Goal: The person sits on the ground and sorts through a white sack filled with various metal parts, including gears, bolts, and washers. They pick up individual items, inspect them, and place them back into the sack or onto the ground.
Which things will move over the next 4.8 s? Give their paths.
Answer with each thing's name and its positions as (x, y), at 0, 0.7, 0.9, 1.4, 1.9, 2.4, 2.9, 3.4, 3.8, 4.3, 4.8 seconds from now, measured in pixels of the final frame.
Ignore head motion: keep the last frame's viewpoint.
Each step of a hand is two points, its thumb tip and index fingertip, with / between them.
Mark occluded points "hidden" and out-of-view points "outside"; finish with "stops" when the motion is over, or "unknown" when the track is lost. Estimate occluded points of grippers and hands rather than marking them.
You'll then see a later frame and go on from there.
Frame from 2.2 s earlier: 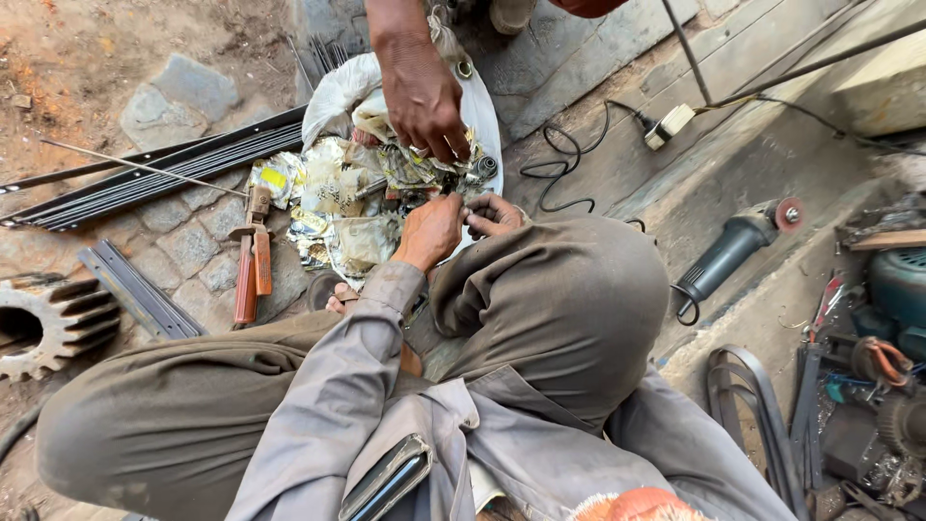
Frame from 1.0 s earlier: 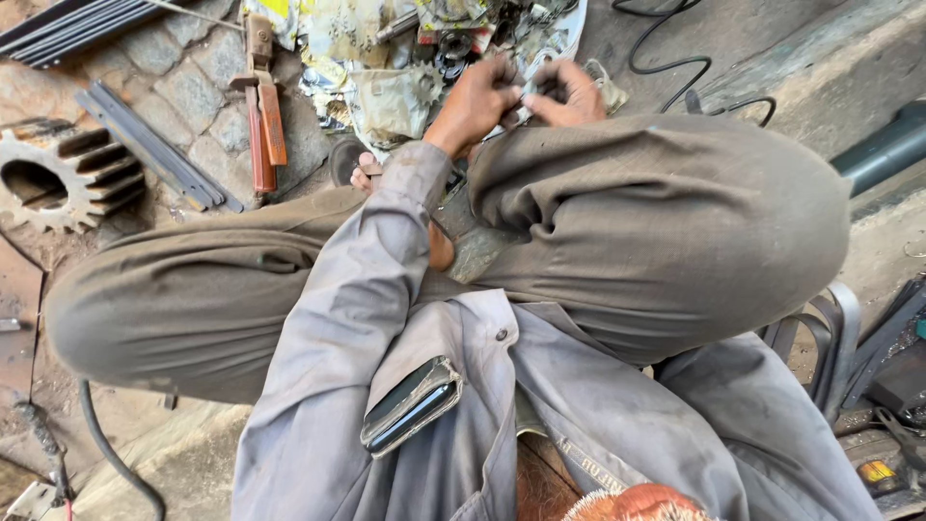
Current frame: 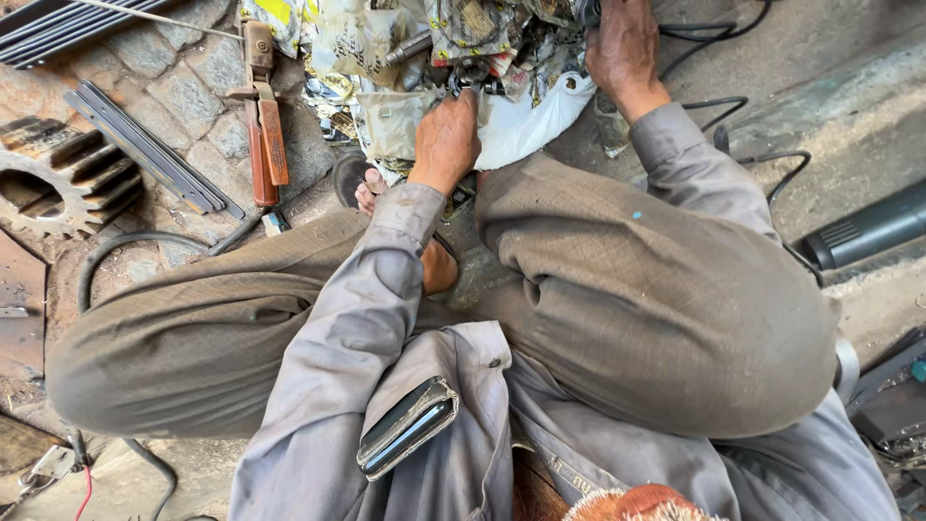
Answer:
crumpled printed plastic bag: (354, 41) (354, 41) (368, 6) (378, 23) (399, 34) (413, 31) (450, 50) hidden hidden hidden hidden
left hand: (463, 126)/(465, 107) (365, 41)/(336, 13) (374, 36)/(329, 3) (380, 28)/(333, 21) (388, 50)/(368, 25) (406, 72)/(388, 31) (451, 75)/(455, 48) (479, 114)/(476, 67) (459, 75)/(427, 39) (430, 63)/(409, 42) (458, 75)/(437, 55)

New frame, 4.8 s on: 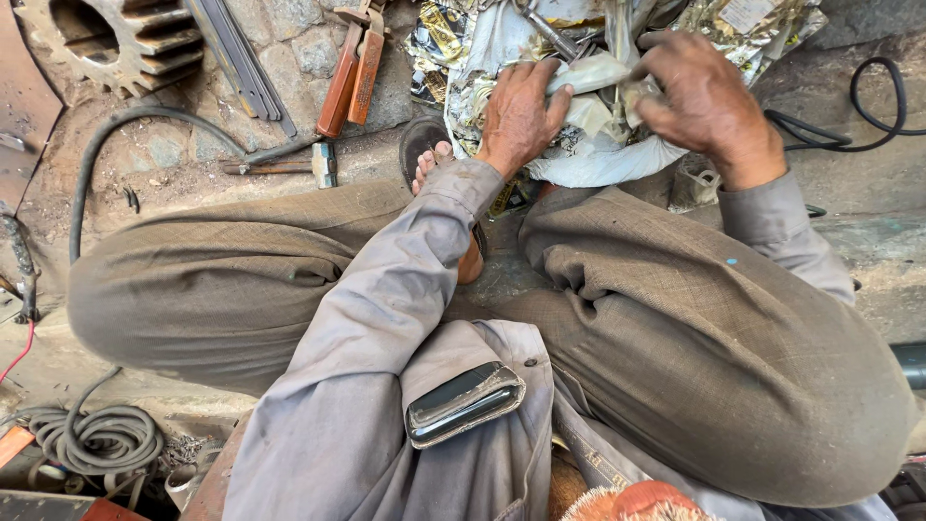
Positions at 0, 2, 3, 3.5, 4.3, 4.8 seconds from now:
left hand: (566, 91)/(552, 63) outside (488, 16)/outside unknown
right hand: (636, 98)/(640, 80) (580, 106)/(589, 63) (577, 92)/(584, 58) (585, 106)/(601, 87) (558, 116)/(567, 70) (587, 87)/(594, 51)

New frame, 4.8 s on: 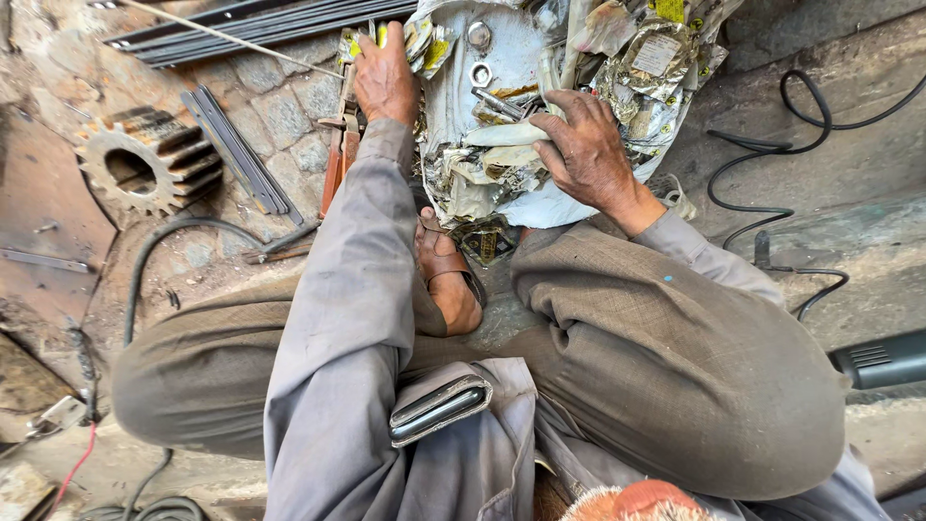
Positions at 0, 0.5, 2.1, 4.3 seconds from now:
silver foil packet with yellow label: (383, 43) (433, 59) hidden hidden
black and gold foil packet: (488, 242) (488, 242) (488, 242) (525, 182)
left hand: (390, 60)/(392, 34) (411, 63)/(412, 34) unknown

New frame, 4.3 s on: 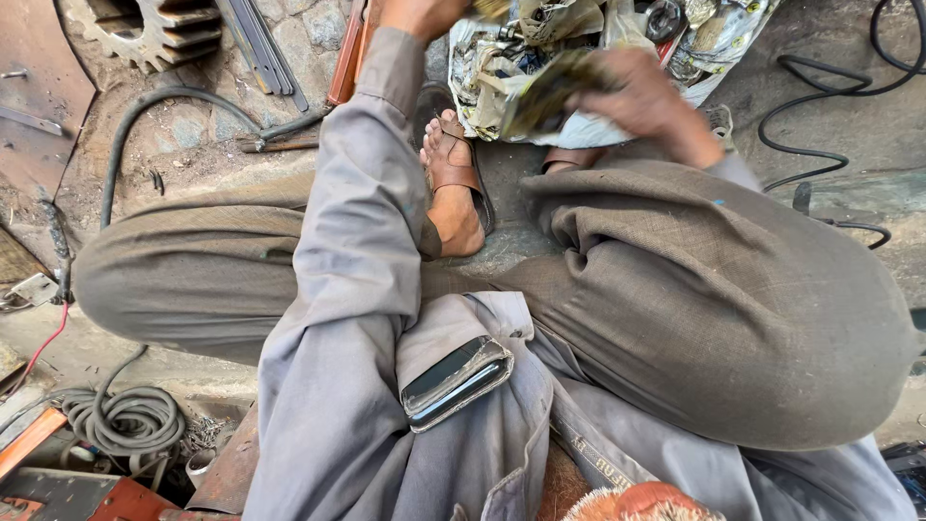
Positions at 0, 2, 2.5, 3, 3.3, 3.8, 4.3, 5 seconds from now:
white sack of metal parts: (600, 61) (600, 61) (561, 88) (558, 84) (563, 87) (561, 91) (568, 69) (535, 134)
small silver bolt: hidden hidden hidden (597, 79) (608, 81) (615, 77) (619, 65) hidden

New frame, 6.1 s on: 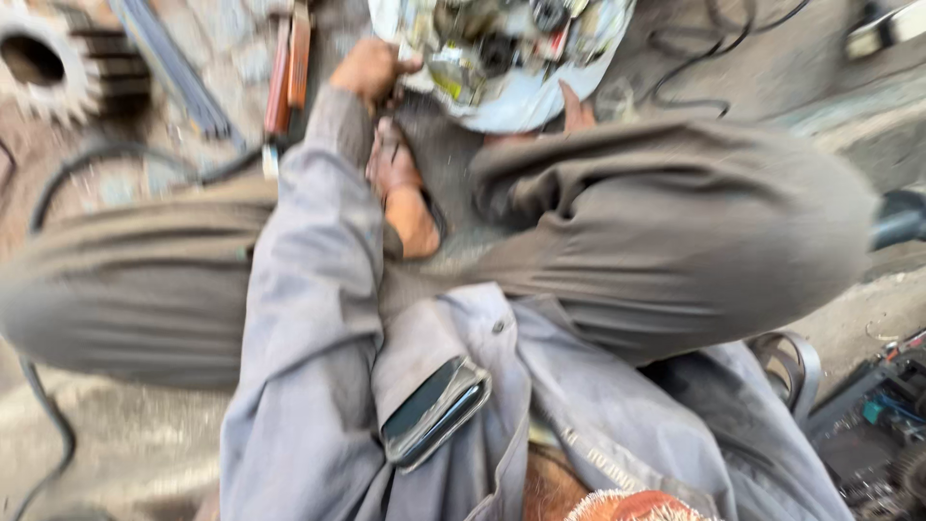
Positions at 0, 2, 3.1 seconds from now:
white sack of metal parts: (506, 51) (493, 28) (509, 22)
small clear plastic pouch: (619, 101) hidden (613, 43)
left hand: (433, 56)/(416, 75) (419, 39)/(406, 46) (411, 57)/(397, 51)
right hand: (546, 87)/(557, 71) (611, 106)/(634, 72) (600, 65)/(602, 37)

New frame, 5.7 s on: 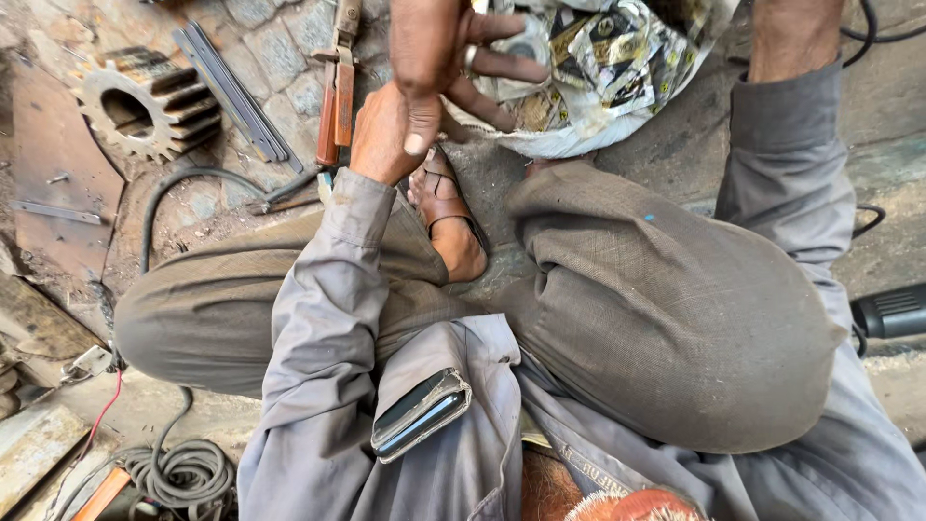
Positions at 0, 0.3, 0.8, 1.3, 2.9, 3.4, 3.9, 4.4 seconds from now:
white sack of metal parts: (593, 69) (550, 81) (575, 69) (573, 75) (576, 61) (564, 64) (565, 71) (553, 75)
left hand: (435, 114)/(425, 98) (452, 87)/(449, 74) (506, 30)/(486, 10) (513, 20)/(510, 1) (527, 59)/(532, 2) (552, 65)/(549, 7) (542, 32)/(542, 39) (528, 16)/(533, 32)

